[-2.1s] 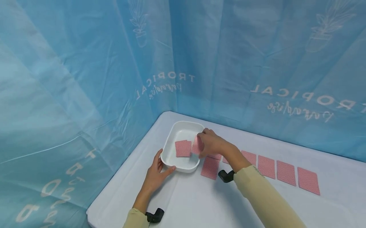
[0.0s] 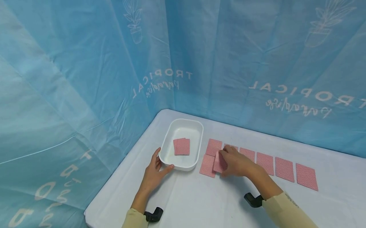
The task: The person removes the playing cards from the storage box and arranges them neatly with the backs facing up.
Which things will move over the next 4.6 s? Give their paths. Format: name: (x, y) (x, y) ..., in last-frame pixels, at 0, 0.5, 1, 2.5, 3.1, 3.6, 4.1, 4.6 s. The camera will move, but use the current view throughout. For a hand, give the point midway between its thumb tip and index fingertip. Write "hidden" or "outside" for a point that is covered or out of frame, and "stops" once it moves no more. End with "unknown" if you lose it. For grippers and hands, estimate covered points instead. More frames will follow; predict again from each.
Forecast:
red-backed playing card: (220, 162) (224, 169) (225, 170) (223, 174) stops
right hand: (221, 164) (224, 171) (224, 169) (210, 149) (196, 147) (191, 142) (184, 145) (181, 147)

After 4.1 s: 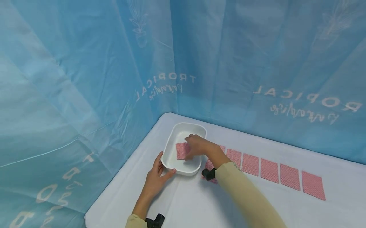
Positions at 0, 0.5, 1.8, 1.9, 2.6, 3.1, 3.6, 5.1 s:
red-backed playing card: (183, 151) (182, 151) (183, 150) (183, 150) (185, 148) (186, 145) (189, 145) (206, 150)
right hand: (186, 149) (184, 151) (184, 152) (184, 152) (184, 150) (187, 147) (190, 147) (206, 151)

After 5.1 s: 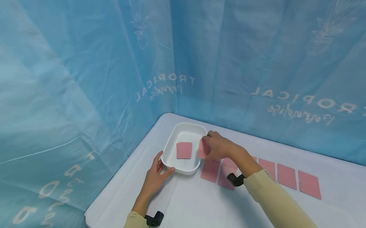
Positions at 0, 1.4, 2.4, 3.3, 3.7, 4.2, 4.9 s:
red-backed playing card: (204, 149) (225, 160) (241, 172) (250, 184) (252, 185) (259, 184) (259, 184)
right hand: (204, 151) (220, 161) (235, 174) (244, 186) (244, 187) (230, 172) (211, 158)

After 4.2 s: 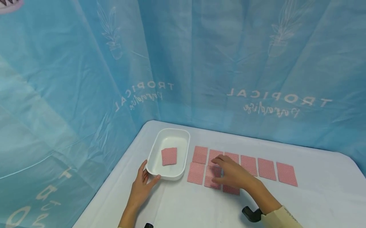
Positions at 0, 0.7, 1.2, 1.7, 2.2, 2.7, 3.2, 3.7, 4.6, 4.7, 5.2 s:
right hand: (213, 171) (195, 160) (181, 157) (173, 155) (168, 156) (169, 157) (168, 157) (169, 160) (168, 158) stops

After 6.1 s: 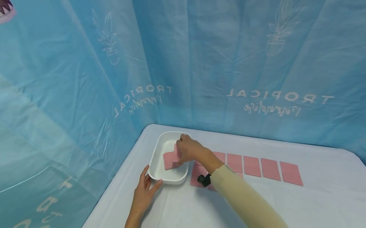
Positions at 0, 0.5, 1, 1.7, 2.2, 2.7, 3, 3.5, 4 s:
red-backed playing card: (178, 153) (187, 153) (197, 154) (208, 159) (217, 164) (228, 169) (237, 172) (246, 177) (253, 181)
right hand: (179, 156) (188, 155) (197, 155) (208, 161) (216, 166) (226, 170) (235, 172) (244, 177) (250, 183)

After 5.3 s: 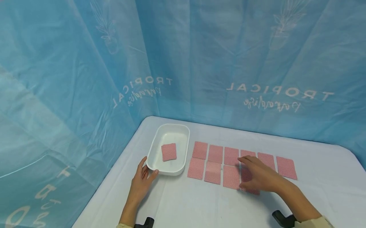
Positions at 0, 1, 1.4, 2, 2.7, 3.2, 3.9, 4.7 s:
right hand: (239, 173) (209, 157) (196, 152) (176, 148) (167, 152) (168, 152) (169, 153) (169, 148)

